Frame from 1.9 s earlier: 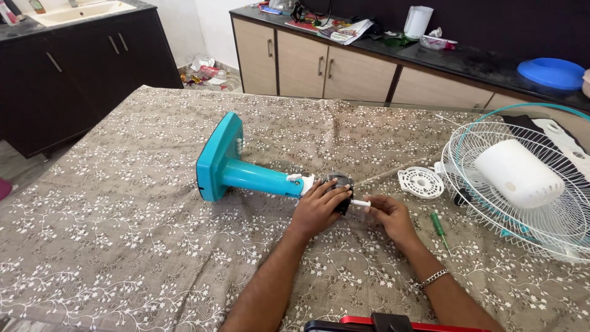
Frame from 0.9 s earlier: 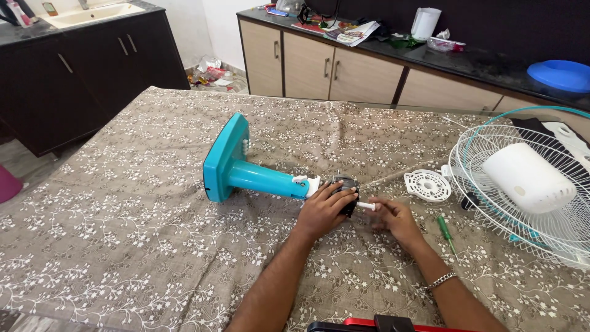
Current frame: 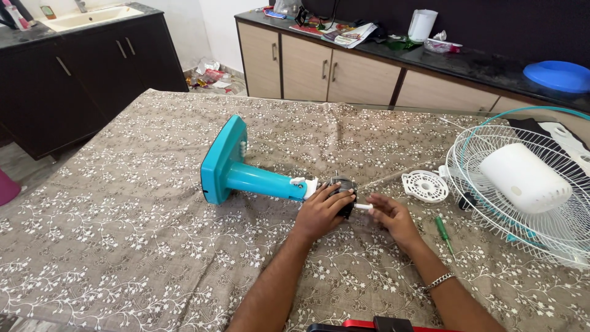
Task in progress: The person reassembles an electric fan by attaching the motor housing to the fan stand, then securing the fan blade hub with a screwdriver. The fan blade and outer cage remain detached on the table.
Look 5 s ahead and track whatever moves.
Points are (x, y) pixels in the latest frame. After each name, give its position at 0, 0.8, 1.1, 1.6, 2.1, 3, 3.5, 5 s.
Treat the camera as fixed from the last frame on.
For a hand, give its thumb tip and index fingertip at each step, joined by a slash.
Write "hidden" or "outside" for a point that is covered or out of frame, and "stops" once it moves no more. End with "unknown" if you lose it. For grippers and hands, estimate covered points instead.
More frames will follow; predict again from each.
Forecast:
right hand: (375, 213)/(373, 199) (371, 204)/(368, 211) (372, 205)/(365, 205) (369, 208)/(364, 204) (372, 202)/(363, 200) (370, 210)/(366, 199) (368, 209)/(363, 202) (438, 172)/(448, 162)

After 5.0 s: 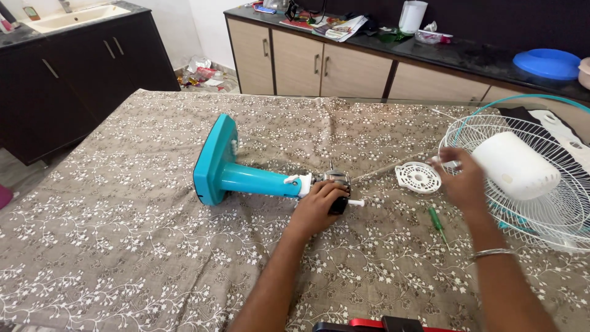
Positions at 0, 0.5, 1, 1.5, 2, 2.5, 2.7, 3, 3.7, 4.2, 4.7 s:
teal fan stand with motor: (257, 180) (258, 182) (258, 180) (257, 181) (260, 182) (258, 182) (257, 182) (256, 182) (263, 168) (262, 187) (261, 189)
white plastic motor housing: (516, 166) (514, 164) (503, 138) (401, 206) (382, 207) (374, 203) (372, 205) (366, 207) (352, 198) (355, 192) (352, 197)
left hand: (342, 215)/(345, 194) (280, 192)/(277, 198) (280, 183)/(289, 186) (275, 176)/(290, 178) (276, 174)/(295, 170) (274, 173)/(293, 167) (274, 172)/(292, 169) (273, 172)/(290, 172) (292, 165)/(304, 164) (282, 181)/(307, 174) (280, 184)/(305, 175)
right hand: (431, 165)/(440, 154) (499, 194)/(543, 151) (513, 158)/(542, 144) (438, 199)/(418, 206) (416, 198)/(389, 220) (406, 206)/(393, 209) (405, 205)/(387, 216) (391, 214)/(392, 208) (378, 208)/(359, 216) (369, 202)/(371, 199) (366, 209)/(366, 200)

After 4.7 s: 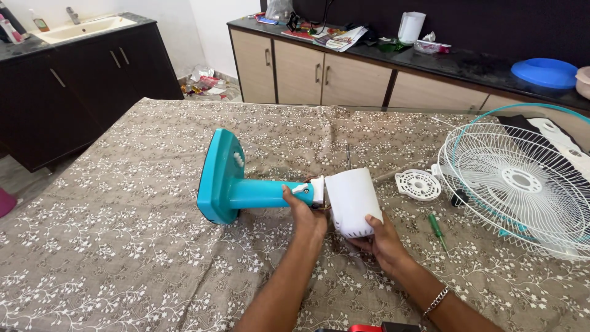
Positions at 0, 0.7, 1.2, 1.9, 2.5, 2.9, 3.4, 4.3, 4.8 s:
teal fan stand with motor: (263, 194) (256, 193) (261, 193) (253, 186) (253, 196) (247, 189) (247, 192) (249, 188) (249, 187)
white plastic motor housing: (353, 202) (350, 195) (356, 201) (345, 200) (344, 196) (336, 195) (337, 193) (341, 202) (341, 206)
left hand: (281, 189)/(306, 180) (274, 188)/(301, 173) (280, 189)/(306, 177) (281, 185)/(296, 176) (278, 192)/(294, 179) (268, 183)/(285, 172) (270, 188)/(292, 167) (273, 183)/(293, 165) (273, 182)/(294, 167)
right hand: (367, 214)/(366, 205) (363, 205)/(375, 192) (369, 213)/(381, 204) (360, 209)/(362, 208) (351, 211)/(367, 203) (343, 216)/(363, 203) (344, 214)/(354, 201) (349, 221)/(358, 202) (351, 229)/(370, 201)

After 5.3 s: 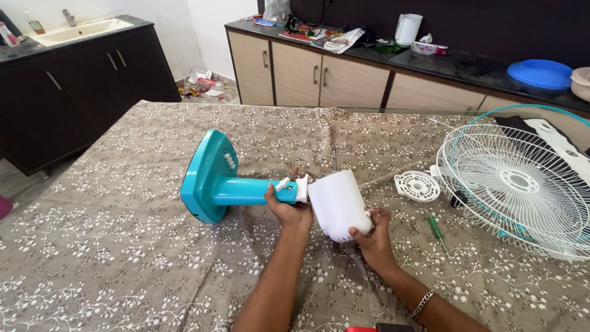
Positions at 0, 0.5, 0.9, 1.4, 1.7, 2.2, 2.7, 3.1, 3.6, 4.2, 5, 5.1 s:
teal fan stand with motor: (249, 192) (245, 187) (244, 187) (247, 188) (249, 189) (251, 178) (255, 176) (255, 180) (257, 185) (259, 185) (257, 201) (257, 204)
white plastic motor housing: (339, 205) (336, 210) (372, 226) (510, 157) (509, 169) (518, 173) stops
left hand: (268, 185)/(295, 169) (263, 181)/(288, 163) (260, 183)/(280, 165) (264, 187)/(274, 174) (261, 193)/(273, 179) (259, 193)/(284, 177) (266, 189)/(284, 179) (263, 186)/(279, 178) (275, 188)/(255, 193) (335, 216)/(330, 177) (342, 220)/(332, 186) (342, 220)/(334, 185)
right hand: (351, 226)/(370, 210) (360, 211)/(362, 193) (386, 232)/(387, 198) (500, 190)/(533, 154) (492, 189)/(521, 170) (348, 187)/(352, 172) (338, 182)/(336, 173) (342, 177)/(340, 165) (347, 188)/(343, 178) (347, 201)/(341, 192) (355, 207)/(350, 199) (355, 207)/(351, 199)

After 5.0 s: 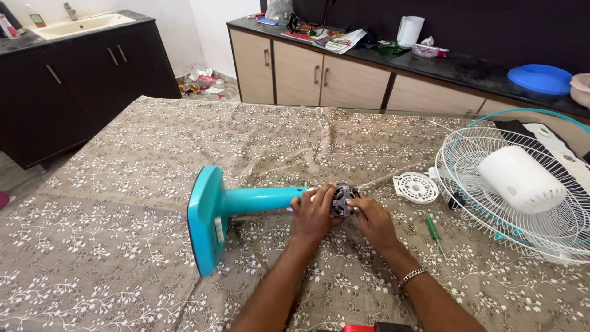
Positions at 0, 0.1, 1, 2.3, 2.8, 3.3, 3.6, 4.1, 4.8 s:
round white perforated motor cover plate: (416, 187) (416, 187) (416, 187) (407, 197) (340, 205) (341, 201) (336, 200) (340, 196) (342, 194)
left hand: (342, 221)/(333, 187) (342, 221)/(334, 186) (340, 219)/(335, 184) (336, 216)/(332, 179) (336, 205)/(330, 186) (334, 204)/(328, 179) (327, 204)/(325, 179) (336, 219)/(335, 172) (343, 204)/(342, 191)
right hand: (355, 209)/(351, 201) (355, 209)/(351, 200) (351, 213)/(348, 207) (414, 191)/(422, 180) (343, 190)/(340, 182) (345, 215)/(349, 203) (344, 207)/(348, 199) (344, 203)/(346, 197) (346, 202)/(347, 197)

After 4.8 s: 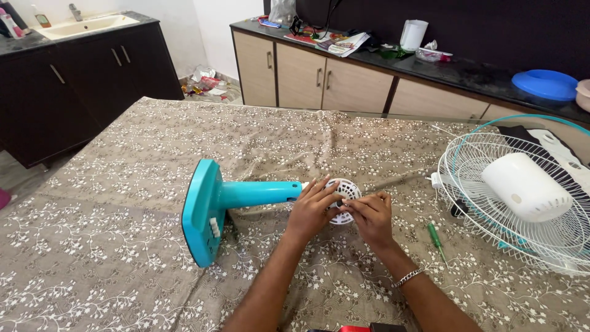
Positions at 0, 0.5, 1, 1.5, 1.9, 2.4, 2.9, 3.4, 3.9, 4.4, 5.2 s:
right hand: (344, 208)/(345, 203) (344, 208)/(345, 201) (342, 208)/(345, 200) (341, 211)/(343, 201) (356, 197)/(358, 190) (354, 203)/(355, 192) (338, 218)/(353, 183) (341, 209)/(351, 186) (348, 216)/(357, 188) (342, 234)/(357, 185) (342, 232)/(357, 186)

